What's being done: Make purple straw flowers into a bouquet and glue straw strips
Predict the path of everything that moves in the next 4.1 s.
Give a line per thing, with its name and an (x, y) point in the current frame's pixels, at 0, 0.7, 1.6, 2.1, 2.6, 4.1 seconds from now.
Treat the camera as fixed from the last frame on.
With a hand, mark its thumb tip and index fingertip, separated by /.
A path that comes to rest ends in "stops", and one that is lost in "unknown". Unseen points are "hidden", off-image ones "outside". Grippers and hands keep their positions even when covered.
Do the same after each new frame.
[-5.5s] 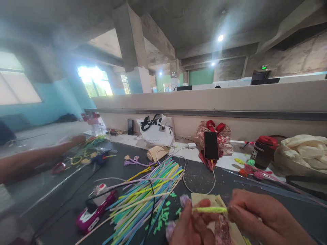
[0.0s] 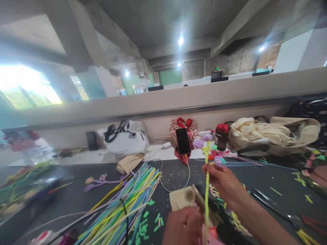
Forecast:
purple flower sprig with yellow-green stem: (208, 174) (193, 187) (191, 191) (183, 187) (193, 191) (196, 201)
pink hot glue gun: hidden (202, 234) (202, 234) (203, 237) (203, 240) (203, 243)
right hand: (206, 167)/(205, 170) (192, 186)/(194, 198) (189, 187)/(192, 204) unknown

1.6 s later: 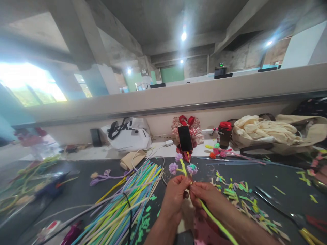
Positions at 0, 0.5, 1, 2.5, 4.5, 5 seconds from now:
purple flower sprig with yellow-green stem: (192, 188) (185, 184) (195, 188) (197, 197) (202, 198) (207, 198)
left hand: (192, 179)/(189, 187) (184, 173)/(184, 180) (194, 177)/(195, 185) (201, 188)/(198, 199) (208, 193)/(205, 202) (202, 189)/(204, 192)

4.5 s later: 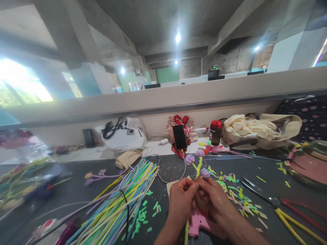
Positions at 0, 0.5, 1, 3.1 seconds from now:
left hand: (199, 182)/(197, 191) (194, 179)/(196, 182) (191, 176)/(190, 183) (189, 175)/(188, 182)
right hand: (196, 180)/(197, 184) (196, 182)/(195, 183) (192, 188)/(192, 197) unknown

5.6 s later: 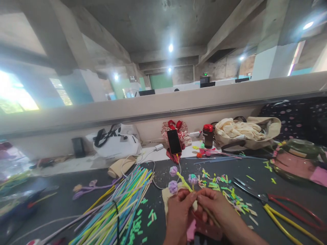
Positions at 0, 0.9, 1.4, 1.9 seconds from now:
purple flower sprig with yellow-green stem: (197, 199) (209, 151) stops
right hand: (195, 195)/(198, 205) (208, 154)/(208, 154) (213, 156)/(214, 153) (215, 156)/(216, 153)

